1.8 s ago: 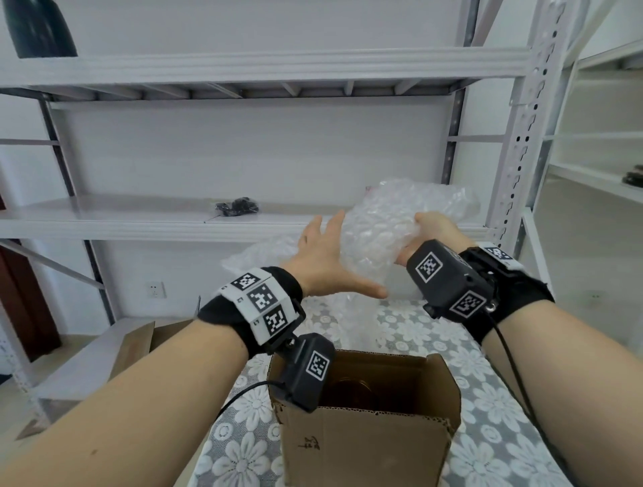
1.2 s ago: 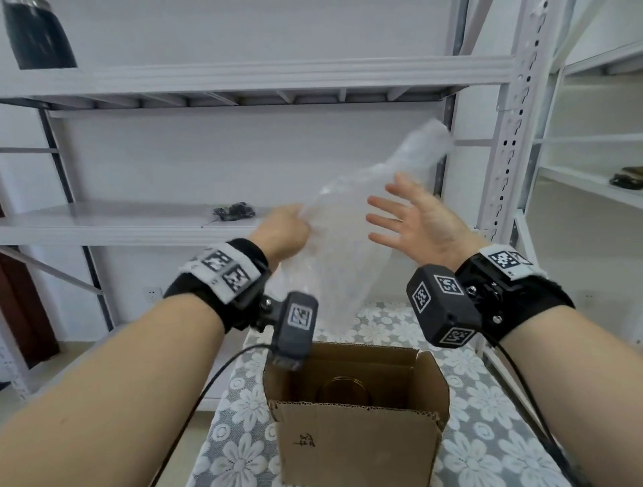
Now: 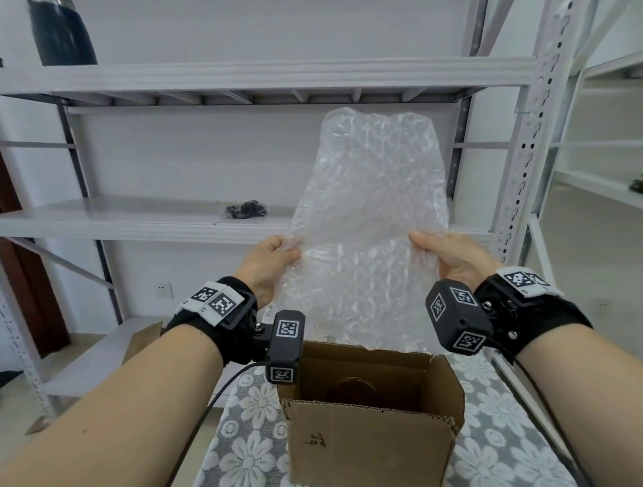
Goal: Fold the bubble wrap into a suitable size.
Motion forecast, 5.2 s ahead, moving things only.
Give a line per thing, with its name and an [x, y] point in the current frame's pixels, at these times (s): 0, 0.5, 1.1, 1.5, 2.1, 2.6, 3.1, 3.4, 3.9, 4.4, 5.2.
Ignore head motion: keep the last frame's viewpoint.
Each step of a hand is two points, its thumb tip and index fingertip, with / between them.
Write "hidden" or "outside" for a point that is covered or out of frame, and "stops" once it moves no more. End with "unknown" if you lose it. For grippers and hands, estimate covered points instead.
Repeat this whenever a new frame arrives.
clear bubble wrap sheet: [362, 236] [356, 230] [353, 239] [365, 236] [352, 242] [359, 233] [370, 272] [385, 316] [379, 319] [386, 317] [386, 279]
left hand: [300, 252]/[305, 245] [281, 248]/[283, 239] [275, 255]/[276, 242] [280, 253]/[282, 239] [285, 258]/[293, 250] [299, 248]/[296, 237] [358, 297]/[354, 292] [366, 275]/[369, 292] [368, 265]/[373, 287] [344, 279]/[364, 283] [328, 281]/[330, 289]
right hand: [403, 235]/[407, 236] [410, 232]/[412, 231] [413, 243]/[415, 244] [429, 240]/[434, 243] [409, 342]/[396, 303] [395, 319]/[398, 318] [403, 285]/[409, 281] [367, 284]/[374, 294] [374, 262]/[364, 287] [400, 253]/[397, 283] [416, 270]/[411, 291]

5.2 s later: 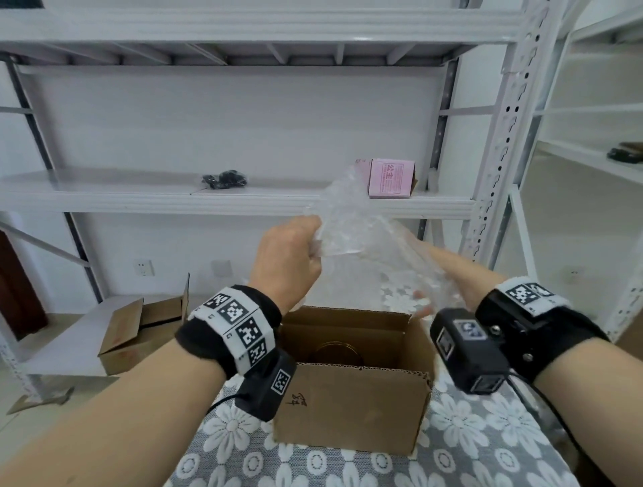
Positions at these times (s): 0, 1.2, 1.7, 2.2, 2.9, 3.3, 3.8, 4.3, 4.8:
clear bubble wrap sheet: [367, 241] [351, 237] [364, 266] [354, 284] [354, 292] [356, 291] [360, 289] [363, 289] [366, 292]
left hand: [307, 244]/[308, 250] [308, 184]/[328, 186] [332, 216]/[348, 214] [338, 235]/[346, 231] [345, 219]/[345, 229] [356, 218]/[355, 227] [360, 207]/[364, 221] [363, 201]/[371, 212] [386, 205]/[382, 227]
right hand: [396, 229]/[392, 255] [418, 206]/[428, 155] [361, 224]/[339, 180] [354, 211]/[358, 215] [340, 215]/[338, 217] [363, 215]/[363, 231] [367, 202]/[366, 216] [378, 193]/[377, 207] [385, 202]/[391, 218]

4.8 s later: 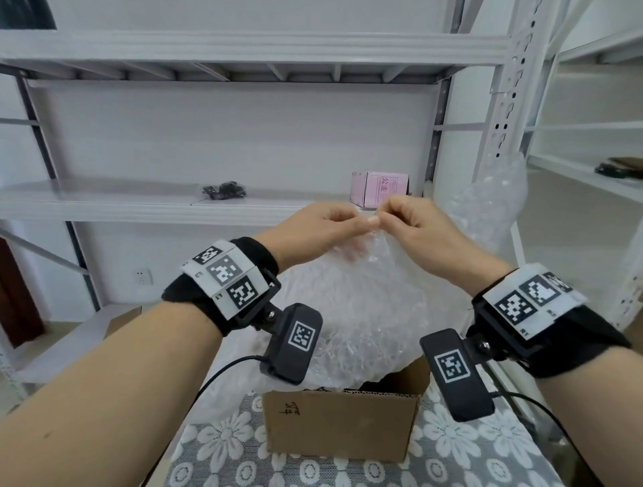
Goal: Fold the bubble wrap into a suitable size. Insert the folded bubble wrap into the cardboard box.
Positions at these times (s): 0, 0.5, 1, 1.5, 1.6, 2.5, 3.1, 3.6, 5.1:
clear bubble wrap sheet: [357, 301] [356, 299] [350, 258] [341, 275] [340, 273] [319, 234] [245, 172] [228, 210] [327, 272]
left hand: [375, 219]/[372, 239] [361, 216]/[370, 238] [317, 173]/[327, 190] [339, 203]/[320, 179] [327, 222]/[288, 175] [373, 267]/[304, 183] [201, 168]/[199, 157] [165, 215]/[163, 220] [246, 294]/[231, 269]
right hand: [376, 215]/[381, 231] [377, 204]/[378, 218] [390, 197]/[402, 180] [375, 226]/[373, 222] [389, 220]/[384, 210] [353, 156]/[312, 166] [342, 237]/[306, 306] [316, 231]/[343, 193] [384, 246]/[419, 211]

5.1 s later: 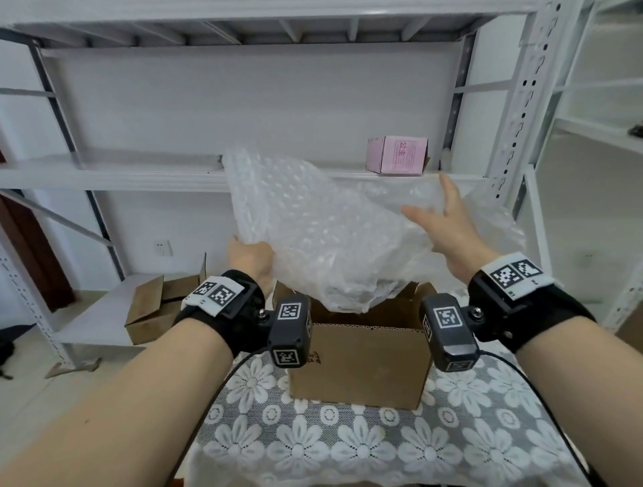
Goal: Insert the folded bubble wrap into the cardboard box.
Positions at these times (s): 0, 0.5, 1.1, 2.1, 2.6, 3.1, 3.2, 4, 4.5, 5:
clear bubble wrap sheet: [347, 231] [377, 239] [370, 242] [374, 248] [372, 243] [384, 252] [384, 259] [382, 259] [375, 252] [374, 257]
left hand: [268, 253]/[252, 230] [346, 239]/[335, 223] [323, 256]/[310, 198] [334, 271]/[325, 259] [305, 265]/[307, 262] [321, 320]/[343, 298] [322, 323]/[345, 310] [307, 325]/[326, 308] [346, 319]/[346, 288] [339, 330]/[330, 316]
right hand: [404, 203]/[440, 169] [355, 257]/[360, 207] [428, 243]/[405, 234] [431, 208]/[418, 199] [413, 241]/[383, 213] [389, 320]/[339, 288] [397, 323]/[337, 311] [390, 336]/[368, 302] [405, 281]/[378, 289] [431, 276]/[417, 263]

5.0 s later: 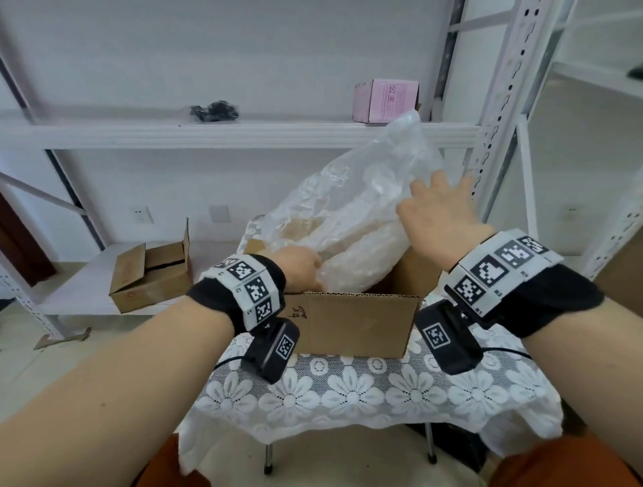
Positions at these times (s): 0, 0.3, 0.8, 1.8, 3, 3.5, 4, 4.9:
clear bubble wrap sheet: [362, 209] [358, 202] [354, 204] [375, 228] [366, 234] [364, 230] [363, 235] [355, 247]
left hand: [327, 285]/[318, 272] [364, 261]/[346, 249] [355, 270]/[332, 251] [346, 268]/[335, 245] [328, 288]/[331, 264] [322, 282]/[331, 242] [311, 285]/[319, 268] [319, 266]/[319, 248]
right hand: [421, 225]/[407, 213] [381, 214]/[368, 203] [362, 215]/[357, 192] [375, 287]/[372, 287] [360, 273]/[361, 282] [360, 271]/[340, 256] [362, 283]/[340, 272] [334, 258]/[322, 253]

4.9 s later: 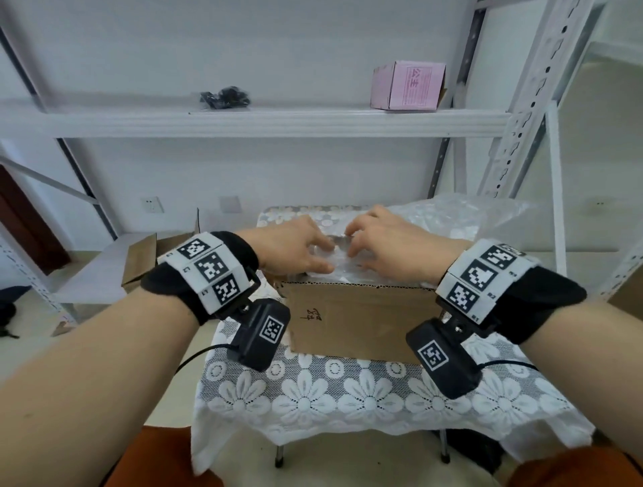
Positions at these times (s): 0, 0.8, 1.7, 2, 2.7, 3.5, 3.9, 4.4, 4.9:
clear bubble wrap sheet: [377, 246] [385, 242] [389, 201] [367, 192] [328, 255] [335, 269] [323, 268] [323, 270] [335, 275]
left hand: [339, 267]/[337, 246] [347, 258]/[337, 259] [343, 262]/[355, 212] [343, 287]/[325, 258] [311, 239]/[332, 194] [317, 286]/[309, 291] [302, 265]/[294, 207] [311, 281]/[314, 217] [309, 281]/[305, 276]
right hand: [354, 257]/[340, 251] [412, 214]/[451, 207] [410, 266]/[419, 252] [392, 192]/[399, 143] [340, 266]/[339, 269] [315, 273]/[321, 250] [337, 283]/[296, 244] [335, 284]/[298, 254] [319, 279]/[304, 260]

